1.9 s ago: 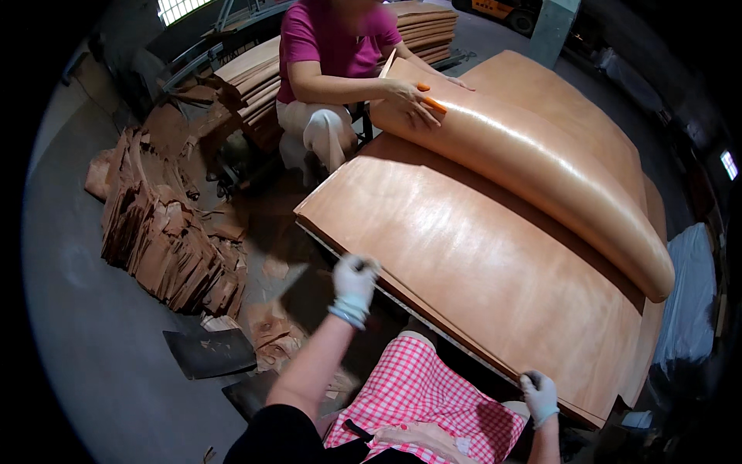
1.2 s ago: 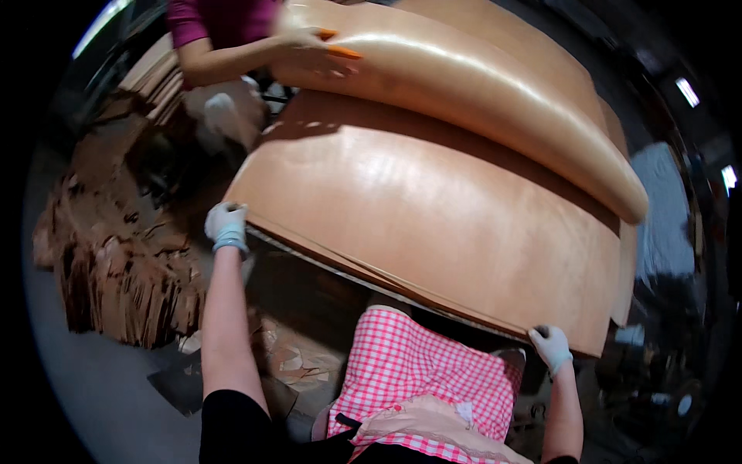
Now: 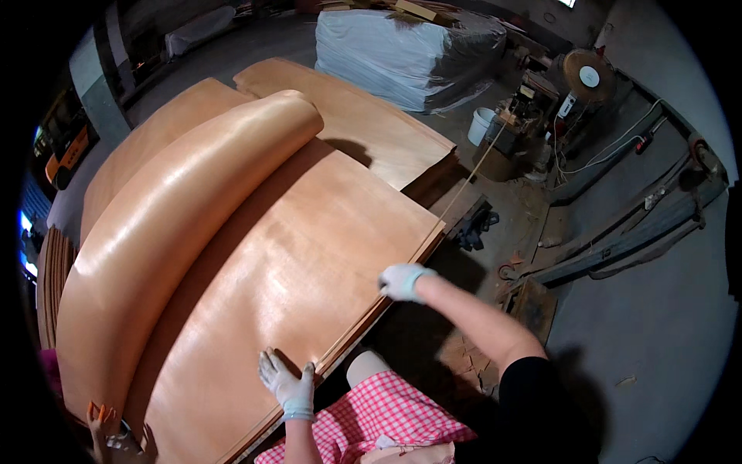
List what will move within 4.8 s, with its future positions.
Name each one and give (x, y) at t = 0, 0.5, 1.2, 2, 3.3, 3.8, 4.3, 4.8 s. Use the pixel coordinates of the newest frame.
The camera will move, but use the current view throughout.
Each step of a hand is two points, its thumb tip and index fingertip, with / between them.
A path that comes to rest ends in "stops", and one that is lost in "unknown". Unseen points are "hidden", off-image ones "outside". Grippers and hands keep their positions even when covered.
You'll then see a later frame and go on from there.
thin brown paper tape strip: (371, 307) (388, 302) (363, 374) (253, 436) (384, 303) (456, 238) (374, 383) (375, 386)
left hand: (308, 368)/(265, 349) (311, 372)/(270, 351) (330, 421)/(323, 414) outside (312, 374)/(269, 357) (321, 371)/(299, 363) (333, 436)/(318, 426) (332, 429)/(328, 420)
right hand: (385, 292)/(385, 290) (452, 227)/(458, 224) (320, 434)/(318, 423) (355, 332)/(367, 317) (444, 229)/(444, 227) (417, 275)/(419, 273) (325, 439)/(324, 435) (317, 447)/(315, 440)

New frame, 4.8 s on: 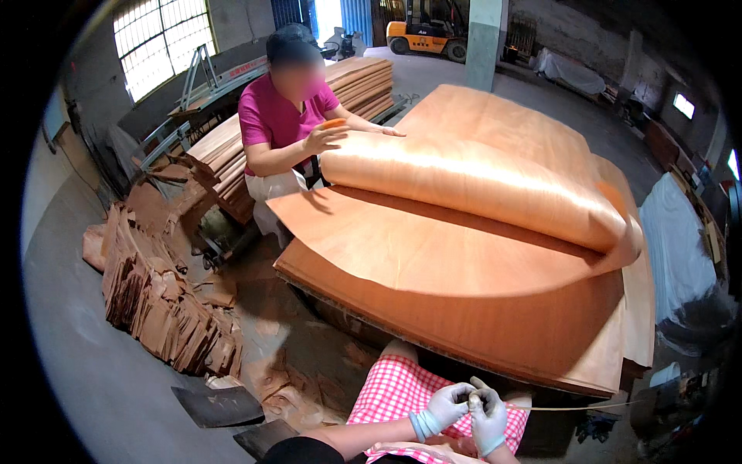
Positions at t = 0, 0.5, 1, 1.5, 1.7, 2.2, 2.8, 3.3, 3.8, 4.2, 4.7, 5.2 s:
thin brown paper tape strip: (551, 408) (471, 374) (390, 331) (385, 326) (394, 332) (454, 360) (544, 384) (650, 405) (593, 395) (547, 395) (417, 331) (393, 331)
left hand: (476, 402)/(479, 395) (440, 368)/(437, 363) (287, 270)/(282, 271) (286, 270)/(282, 270) (285, 271)/(279, 271) (377, 295)/(361, 275) (478, 362)/(480, 323) (475, 364)/(479, 326) (501, 397)/(503, 380) (470, 392)/(471, 383) (320, 282)/(317, 284) (286, 270)/(281, 272)
right hand: (473, 398)/(472, 394) (496, 388)/(497, 384) (526, 375)/(529, 380) (509, 370)/(513, 375) (520, 371)/(527, 374) (505, 372)/(515, 375) (584, 390)/(584, 389) (609, 406)/(609, 409) (531, 399)/(534, 396) (468, 389)/(467, 386) (539, 372)/(539, 373) (538, 376)/(540, 382)

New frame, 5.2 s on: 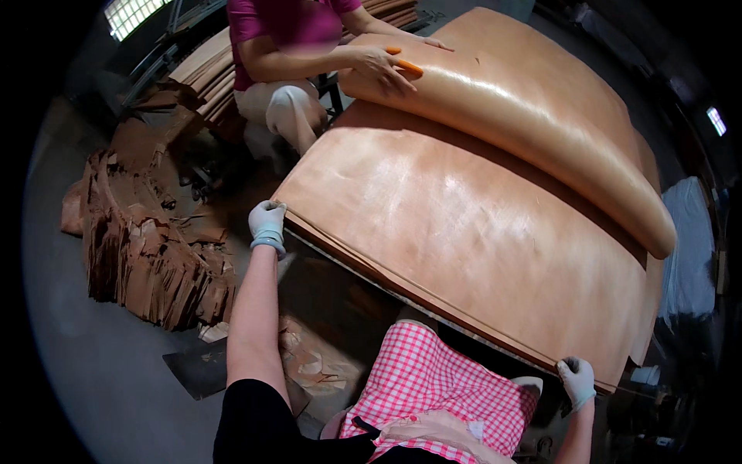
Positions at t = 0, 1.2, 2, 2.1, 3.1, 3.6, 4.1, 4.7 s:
thin brown paper tape strip: (417, 296) (539, 362) (616, 412) (609, 399) (560, 402) (487, 372) (484, 374) (481, 378)
left hand: (285, 205)/(280, 207) (522, 344)/(531, 307) (512, 346)/(524, 308) (511, 346)/(518, 308) (479, 373)/(481, 368) (473, 361)/(476, 358) stops
right hand: (559, 366)/(558, 371) (534, 356)/(533, 353) (598, 398)/(597, 400) (596, 390)/(596, 392) (487, 381)/(493, 361) (499, 382)/(500, 379) (492, 388)/(493, 383) (488, 392)/(489, 387)

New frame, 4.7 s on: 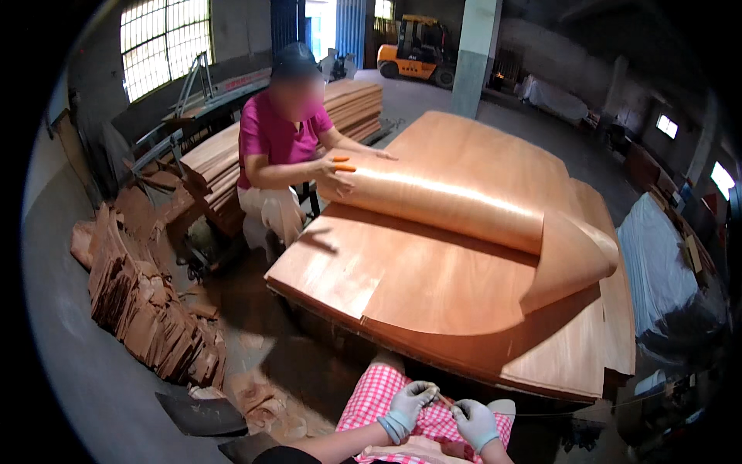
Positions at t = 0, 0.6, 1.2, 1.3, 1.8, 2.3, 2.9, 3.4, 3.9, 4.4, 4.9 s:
thin brown paper tape strip: (445, 400) (425, 365) (374, 340) (376, 339) (392, 347) (454, 371) (536, 390) (518, 403) (605, 392) (457, 376) (383, 348)
left hand: (432, 389)/(433, 386) (373, 347)/(370, 342) (276, 280)/(271, 280) (278, 280)/(273, 281) (272, 282)/(260, 278) (410, 337)/(404, 313) (467, 372)/(470, 337) unknown
right hand: (453, 409)/(455, 408) (478, 388)/(478, 387) (506, 382)/(507, 387) (505, 381)/(508, 386) (503, 382)/(511, 387) (490, 380)/(496, 385) (570, 396)/(569, 395) (589, 404)/(590, 404) (561, 399)/(562, 398) (471, 385)/(472, 376) (535, 390)/(539, 393)

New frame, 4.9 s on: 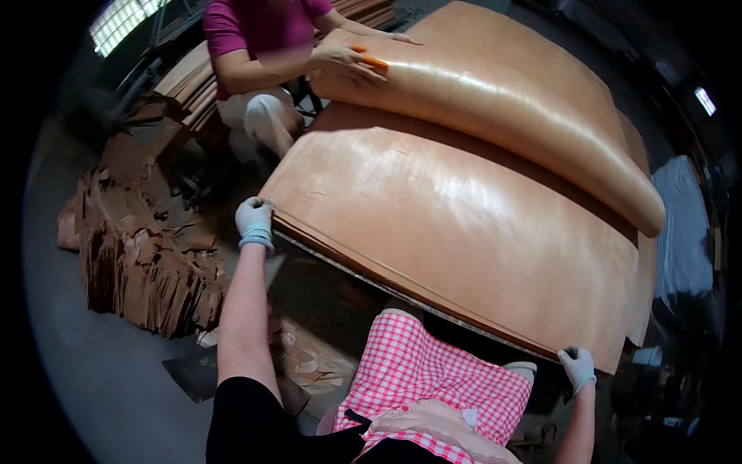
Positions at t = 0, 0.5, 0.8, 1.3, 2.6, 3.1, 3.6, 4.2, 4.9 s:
thin brown paper tape strip: (406, 290) (446, 300) (517, 337) (561, 357) (572, 383) (417, 285) (423, 288) (533, 343) (559, 360)
left hand: (278, 200)/(272, 204) (288, 199)/(270, 185) (501, 317)/(507, 280) (509, 330)/(520, 287) (507, 363)/(508, 360) (294, 205)/(291, 207) (271, 207)/(266, 202) (515, 327)/(520, 288) (495, 322)/(506, 282)
right hand: (562, 356)/(564, 358) (540, 349)/(547, 353) (534, 344)/(539, 346) (598, 371)/(597, 368) (514, 373)/(527, 350) (563, 355)/(566, 354) (540, 343)/(549, 347) (529, 339)/(533, 340) (601, 372)/(601, 371)

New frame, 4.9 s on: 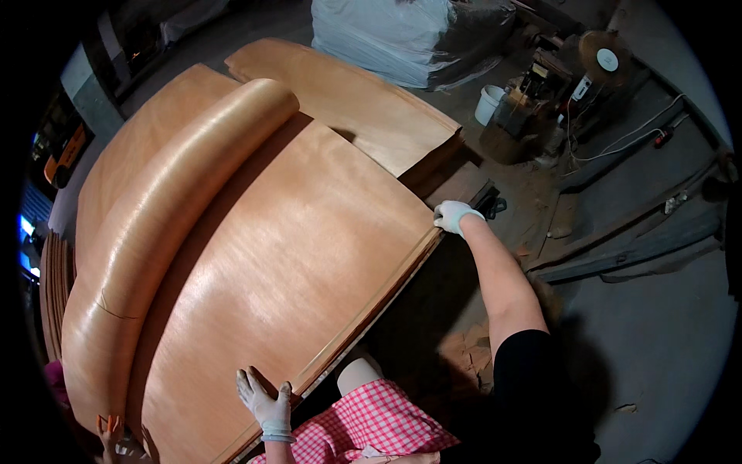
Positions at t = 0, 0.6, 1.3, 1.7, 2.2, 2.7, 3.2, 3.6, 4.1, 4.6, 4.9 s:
thin brown paper tape strip: (371, 311) (435, 241) (282, 441) (237, 444) (237, 442) (275, 403) (332, 347) (369, 303) (469, 200) (343, 401) (283, 443)
left hand: (285, 388)/(245, 368) (307, 393)/(288, 386) (276, 446)/(272, 447) outside outside (198, 442)/(181, 443) (291, 380)/(248, 362) (287, 388)/(248, 366) (291, 384)/(262, 370) (309, 448)/(300, 440) (276, 450)/(273, 449)
right hand: (437, 223)/(438, 219) (386, 310)/(387, 302) (285, 443)/(278, 427) (328, 357)/(333, 349) (307, 370)/(320, 359) (315, 365)/(327, 348) (347, 329)/(350, 322) (444, 218)/(443, 214) (429, 244)/(433, 238) (300, 462)/(297, 455) (290, 440)/(285, 425)

